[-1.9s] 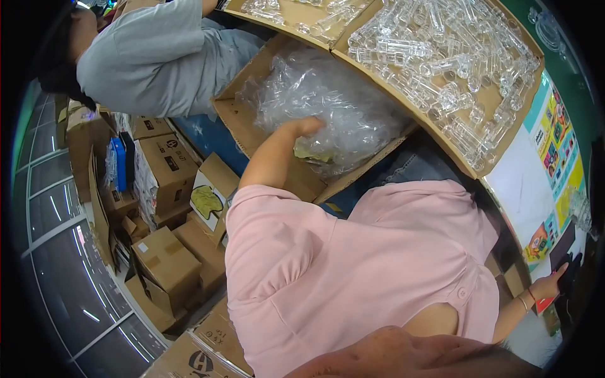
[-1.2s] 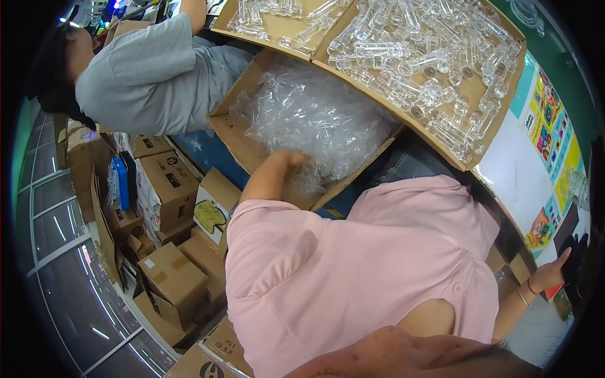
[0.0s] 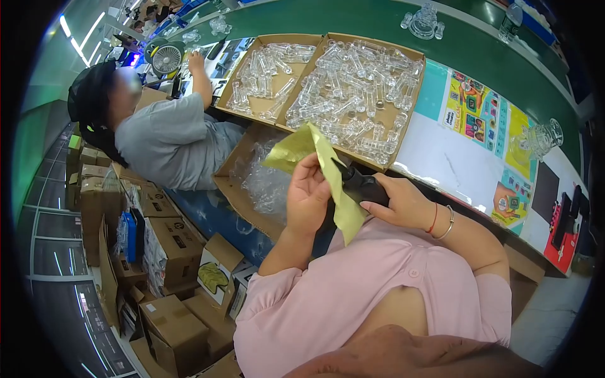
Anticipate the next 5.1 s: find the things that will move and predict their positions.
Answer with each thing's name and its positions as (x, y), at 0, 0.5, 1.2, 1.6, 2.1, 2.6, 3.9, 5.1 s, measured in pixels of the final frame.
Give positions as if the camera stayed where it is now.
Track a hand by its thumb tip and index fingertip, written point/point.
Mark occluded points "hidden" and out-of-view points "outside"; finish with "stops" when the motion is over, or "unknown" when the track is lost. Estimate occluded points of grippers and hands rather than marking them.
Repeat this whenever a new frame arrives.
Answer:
yellow cloth: (320, 165) (315, 167) (331, 178) (337, 170) (350, 147) (329, 150) (270, 198) (309, 200)
black glue bottle: (366, 188) (371, 196) (381, 182) (386, 190) (383, 213) (381, 189) (457, 177) (531, 178)
left hand: (327, 181)/(322, 160) (335, 183)/(332, 176) (320, 180)/(322, 171) (329, 178)/(325, 159) (344, 185)/(334, 164) (338, 175)/(322, 173) (309, 197)/(309, 199) (323, 100)/(321, 87)
right hand: (368, 208)/(370, 188) (378, 208)/(377, 189) (400, 191)/(396, 174) (389, 207)/(390, 182) (387, 229)/(379, 207) (401, 196)/(400, 175) (469, 188)/(449, 174) (549, 176)/(542, 168)

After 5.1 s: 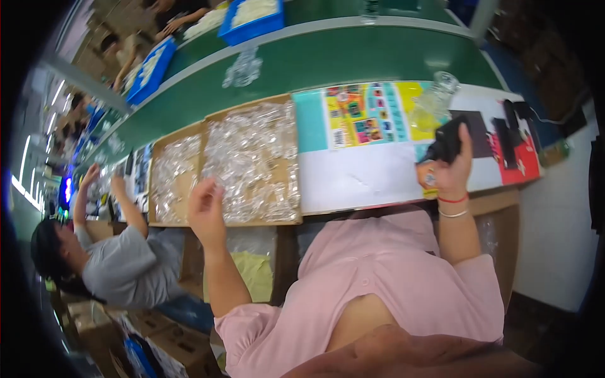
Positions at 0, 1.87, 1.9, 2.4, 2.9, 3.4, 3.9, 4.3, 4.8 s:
black glue bottle: (447, 143) (462, 212) (462, 212) (460, 211) (449, 242) (449, 262) (439, 271) (441, 267) (461, 221)
small clear plastic arm piece: hidden (402, 191) (401, 191) (398, 192) (389, 194) (376, 215) (383, 230) (379, 222) (382, 215)
left hand: (221, 189)/(214, 179) (383, 218)/(372, 215) (383, 218)/(372, 215) (379, 219)/(372, 215) (376, 217)/(375, 210) (377, 229)/(369, 197) (374, 233)/(365, 201) (377, 231)/(362, 202) (379, 228)/(364, 204)
right hand: (466, 129)/(455, 126) (469, 217)/(472, 186) (469, 217)/(472, 186) (467, 215)/(470, 187) (439, 256)/(464, 227) (443, 283)/(469, 258) (443, 274)/(459, 269) (440, 274)/(458, 266) (464, 239)/(470, 198)

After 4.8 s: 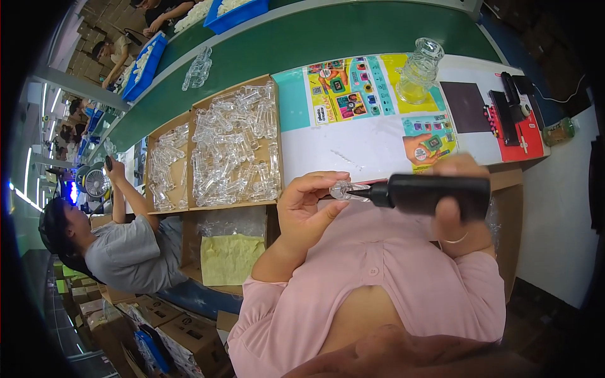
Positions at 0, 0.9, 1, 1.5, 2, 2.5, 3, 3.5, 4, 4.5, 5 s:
black glue bottle: (433, 196) (416, 129) (416, 129) (421, 133) (433, 149) (424, 200) (424, 189) (425, 194) (404, 246) (416, 254) (413, 252)
small clear plastic arm piece: (348, 191) (294, 115) stops
small clear plastic arm piece: hidden hidden hidden (280, 142) (358, 169) (361, 167) (361, 169) (358, 174) (351, 176) (341, 198) (349, 209)
left hand: (347, 205)/(329, 180) (252, 110)/(261, 98) (242, 122)/(251, 111) (264, 132)/(259, 126) (348, 194)/(338, 171) (351, 199)/(338, 179) (349, 199)/(338, 181) (343, 199)/(342, 184) (342, 198)/(345, 182) (348, 213)/(333, 178) (348, 222)/(338, 188)
right hand: (438, 216)/(444, 168) (429, 115)/(419, 117) (428, 115)/(418, 117) (435, 119)/(424, 124) (460, 131)/(436, 123) (429, 208)/(439, 168) (436, 197)/(437, 156) (434, 199)/(437, 163) (407, 249)/(418, 239) (415, 269)/(439, 254) (414, 261)/(433, 251)

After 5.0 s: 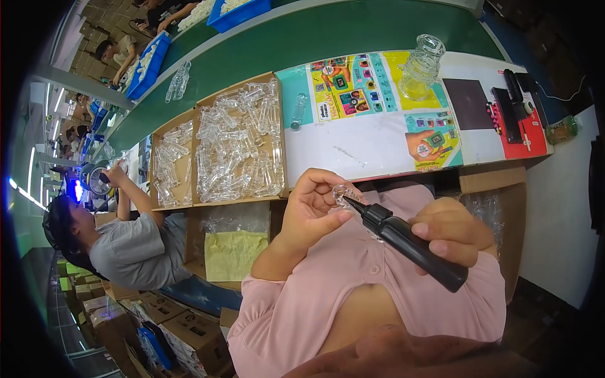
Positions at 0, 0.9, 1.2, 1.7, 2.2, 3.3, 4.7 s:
black glue bottle: (414, 246) (406, 244) (441, 184) (488, 100) (472, 92) stops
small clear plastic arm piece: (352, 203) (350, 187) (357, 179) (382, 167) (403, 135) (454, 135) hidden
clear plastic figure body: (422, 67) (422, 67) (422, 67) (422, 67) (422, 67) (426, 75) (368, 205)
left hand: (351, 216)/(340, 182) (348, 201)/(331, 180) (354, 194)/(344, 177) (376, 158)/(373, 143) (399, 124)/(402, 121) (416, 111)/(404, 81) (360, 235)/(357, 171)
right hand: (415, 256)/(434, 245) (409, 256)/(427, 242) (461, 198)/(473, 142) (494, 109)/(494, 98) (467, 98)/(480, 89) (466, 126)/(463, 112) (423, 163)/(373, 131)

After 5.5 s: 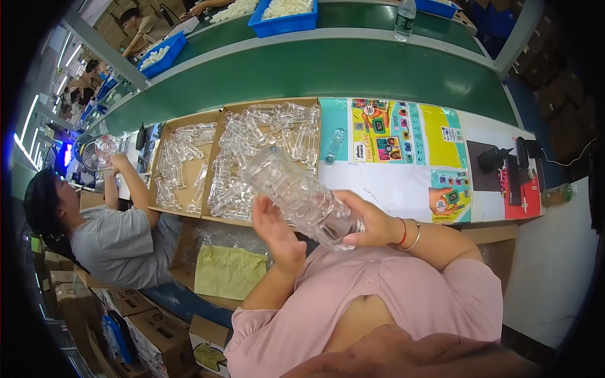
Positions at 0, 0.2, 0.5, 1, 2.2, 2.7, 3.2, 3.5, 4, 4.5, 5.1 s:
small clear plastic arm piece: (334, 146) (334, 146) (335, 148) (390, 197) (423, 234) (431, 220) (438, 206) hidden hidden hidden hidden
small clear plastic arm piece: hidden hidden (279, 221) (319, 220) hidden hidden hidden hidden hidden hidden hidden
clear plastic figure body: (302, 198) (294, 205) (294, 198) (347, 191) (368, 212) (397, 291) (375, 191) (375, 206) (303, 50) (308, 57) (293, 63)
left hand: (300, 246)/(264, 197) (284, 229)/(290, 193) (288, 222)/(286, 189) (354, 229)/(333, 179) (381, 252)/(368, 194) (381, 304)/(406, 278) (406, 233)/(389, 172) (391, 204)/(417, 185) (329, 57)/(310, 41) (355, 74)/(350, 56) (512, 312)/(504, 313)
right hand: (342, 244)/(327, 198) (345, 204)/(326, 188) (348, 138)/(340, 130) (398, 197)/(388, 181) (447, 222)/(419, 183) (445, 277)/(412, 264) (448, 205)/(448, 186) (454, 203)/(456, 194) (464, 300)/(472, 292) (461, 316)/(468, 315) (446, 319)/(460, 314)

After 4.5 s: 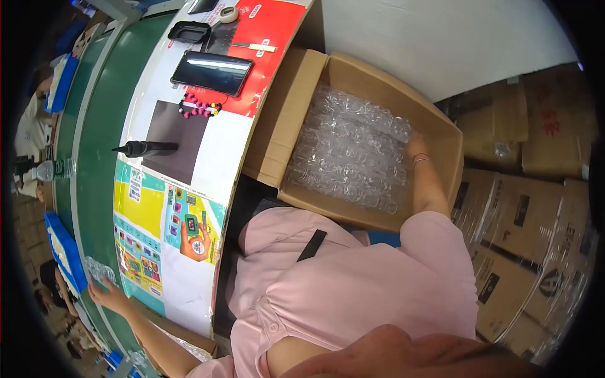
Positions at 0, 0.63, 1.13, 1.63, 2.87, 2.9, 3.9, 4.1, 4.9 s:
clear plastic figure body: (99, 272) (106, 284) stops
stack of bagged clear plastic bodies: (367, 113) (362, 124) (355, 155) (314, 165) (102, 340) (104, 351) (109, 371) outside outside
bagged clear plastic figure body: hidden hidden hidden hidden hidden hidden (78, 323) (82, 343) hidden
left hand: (103, 279)/(92, 281) (327, 360)/(355, 315) (327, 356)/(353, 319) (312, 205)/(306, 198) (200, 290)/(166, 272) (191, 289)/(159, 272) (122, 331)/(85, 332) (118, 357)/(79, 352) unknown
right hand: (408, 142)/(412, 131) (402, 159)/(406, 138) (383, 185)/(373, 181) (341, 108)/(334, 122) unknown

